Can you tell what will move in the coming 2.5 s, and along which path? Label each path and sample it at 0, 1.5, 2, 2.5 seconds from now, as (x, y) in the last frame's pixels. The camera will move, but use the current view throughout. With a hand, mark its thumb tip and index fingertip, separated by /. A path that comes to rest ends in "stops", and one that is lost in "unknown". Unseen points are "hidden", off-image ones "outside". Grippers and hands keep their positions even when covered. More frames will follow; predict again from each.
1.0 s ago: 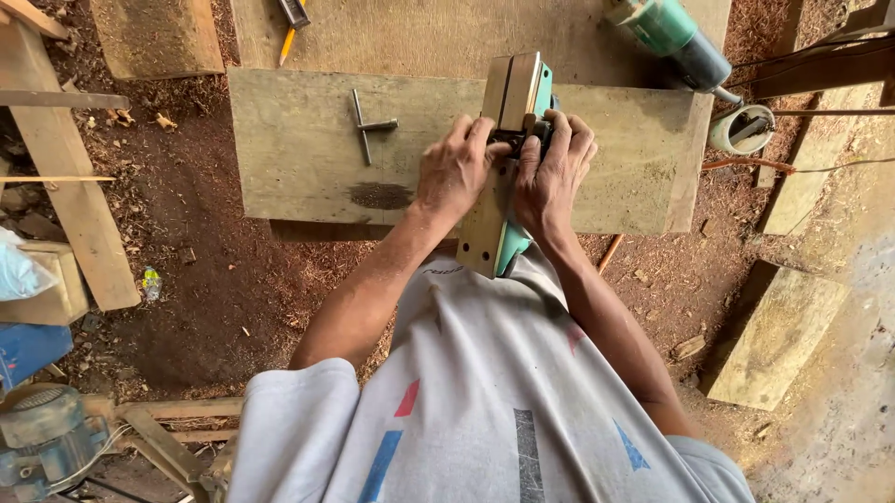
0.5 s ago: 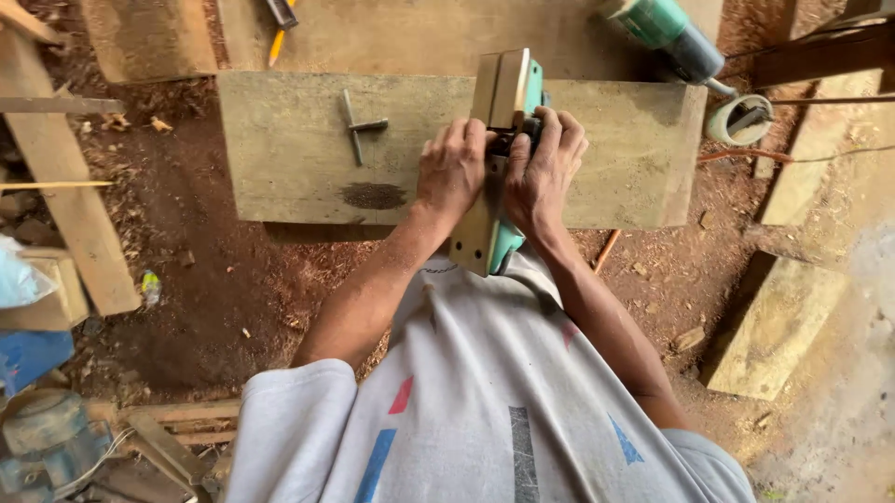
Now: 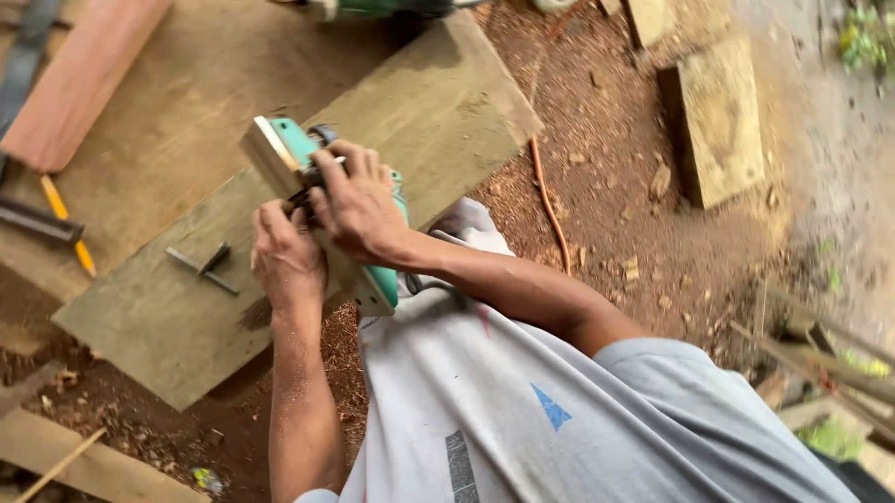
left hand: (298, 205)/(287, 210) (290, 208)/(299, 211) (318, 202)/(320, 204) (284, 214)/(291, 228)

